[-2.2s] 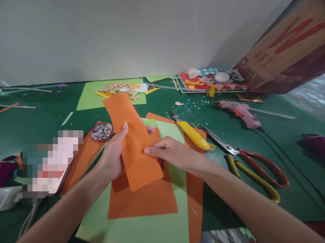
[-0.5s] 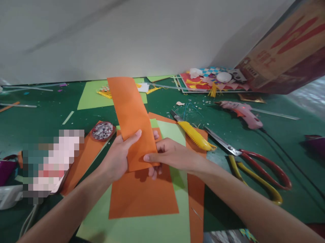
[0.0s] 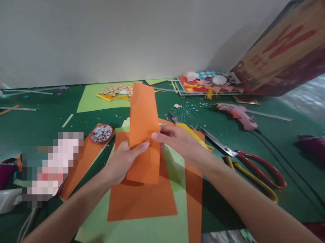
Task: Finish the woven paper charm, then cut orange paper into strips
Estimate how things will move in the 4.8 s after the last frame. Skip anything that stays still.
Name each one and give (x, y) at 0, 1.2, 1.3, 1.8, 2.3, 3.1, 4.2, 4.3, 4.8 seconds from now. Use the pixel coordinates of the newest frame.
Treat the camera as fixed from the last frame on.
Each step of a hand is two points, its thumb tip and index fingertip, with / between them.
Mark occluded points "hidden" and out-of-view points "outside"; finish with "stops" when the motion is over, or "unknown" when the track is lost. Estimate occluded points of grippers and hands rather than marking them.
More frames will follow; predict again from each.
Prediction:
wide orange paper strip: (144, 134) (155, 182) (154, 182) (151, 181) (152, 182) (155, 186) (152, 181) (151, 181) (150, 177)
left hand: (152, 140)/(154, 137) (154, 148)/(131, 158) (153, 147)/(131, 158) (147, 144)/(128, 155) (147, 144)/(128, 155) (152, 149)/(134, 160) (142, 140)/(124, 153) (143, 141)/(125, 153) (141, 138)/(123, 151)
right hand: (149, 133)/(153, 141) (154, 131)/(156, 137) (153, 132)/(157, 136) (149, 136)/(153, 143) (150, 136)/(153, 142) (149, 142)/(154, 149) (155, 129)/(173, 143) (157, 128)/(171, 143) (152, 131)/(171, 147)

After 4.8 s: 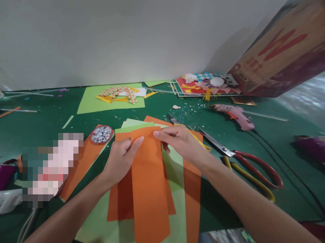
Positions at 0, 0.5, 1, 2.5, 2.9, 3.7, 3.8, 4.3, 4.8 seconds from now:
wide orange paper strip: (148, 177) (147, 176) (146, 175) (142, 169) (146, 130) (152, 161) (154, 164) (150, 171) (151, 174)
left hand: (140, 138)/(122, 151) (139, 137)/(121, 151) (138, 136)/(121, 149) (130, 129)/(114, 145) (114, 125)/(126, 127) (145, 141)/(127, 150) (147, 143)/(128, 152) (139, 137)/(128, 151) (141, 139)/(127, 153)
right hand: (150, 131)/(169, 147) (147, 139)/(166, 153) (148, 141)/(166, 153) (146, 157)/(166, 159) (151, 138)/(172, 148) (154, 126)/(148, 127) (154, 131)/(150, 129) (148, 138)/(150, 140) (150, 135)/(150, 139)

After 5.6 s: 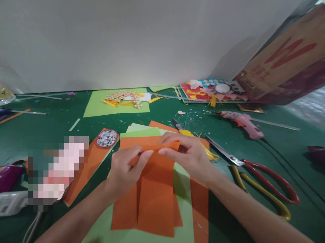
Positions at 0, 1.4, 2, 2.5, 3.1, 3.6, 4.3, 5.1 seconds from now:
wide orange paper strip: (157, 181) (146, 187) (145, 187) (146, 186) (153, 189) (155, 186) stops
left hand: (148, 149)/(137, 168) (143, 148)/(137, 162) (142, 148)/(137, 160) (143, 149)/(135, 160) (150, 144)/(134, 157) (155, 150)/(136, 161) (159, 155)/(139, 164) (159, 156)/(138, 164)
right hand: (157, 149)/(165, 156) (155, 148)/(149, 143) (151, 161)/(152, 142) (157, 161)/(152, 151) (157, 155)/(158, 163) (156, 159)/(167, 165) (160, 156)/(164, 162) (159, 155)/(166, 164)

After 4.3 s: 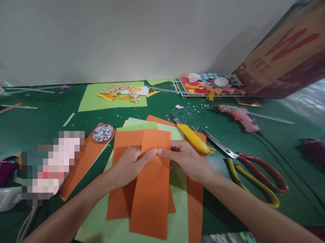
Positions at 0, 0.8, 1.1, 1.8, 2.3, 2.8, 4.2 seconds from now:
right hand: (156, 150)/(160, 156) (155, 149)/(162, 158) (155, 150)/(164, 158) (155, 151)/(159, 157) (155, 150)/(161, 157) (156, 149)/(163, 157) (155, 152)/(171, 169)

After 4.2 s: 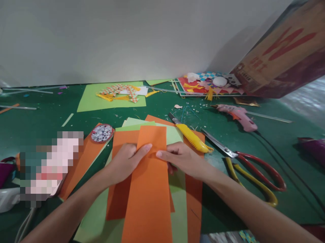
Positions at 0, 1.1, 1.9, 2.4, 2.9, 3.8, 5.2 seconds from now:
wide orange paper strip: (150, 179) (148, 173) (147, 168) (139, 156) (139, 154) (147, 170) (145, 169)
left hand: (149, 146)/(130, 155) (145, 140)/(130, 151) (142, 137)/(125, 148) (133, 129)/(118, 143) (130, 127)/(116, 140) (142, 140)/(133, 155) (136, 141)/(130, 145)
right hand: (153, 152)/(170, 168) (150, 158)/(170, 169) (147, 168)/(170, 175) (150, 178)/(170, 185) (166, 198)/(174, 201) (154, 157)/(149, 158) (153, 150)/(148, 148)

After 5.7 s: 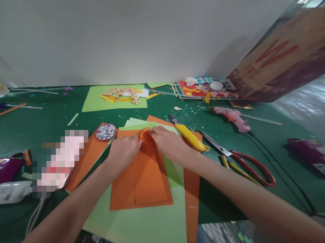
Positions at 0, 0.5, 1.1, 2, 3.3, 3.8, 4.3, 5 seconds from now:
wide orange paper strip: (147, 165) (146, 165) (149, 167) (152, 171) (147, 168) (135, 145) (130, 151) (129, 149)
left hand: (138, 140)/(132, 143) (140, 139)/(132, 147) (146, 136)/(130, 145) (146, 138)/(130, 149) (143, 133)/(126, 142) (151, 167)/(167, 157) (147, 172)/(157, 162) (148, 171)/(156, 165)
right hand: (157, 139)/(149, 137) (158, 128)/(147, 123) (149, 131)/(157, 137) (148, 135)/(154, 141) (151, 130)/(166, 142) (172, 110)/(168, 122) (170, 165)/(164, 169) (170, 166)/(159, 160)

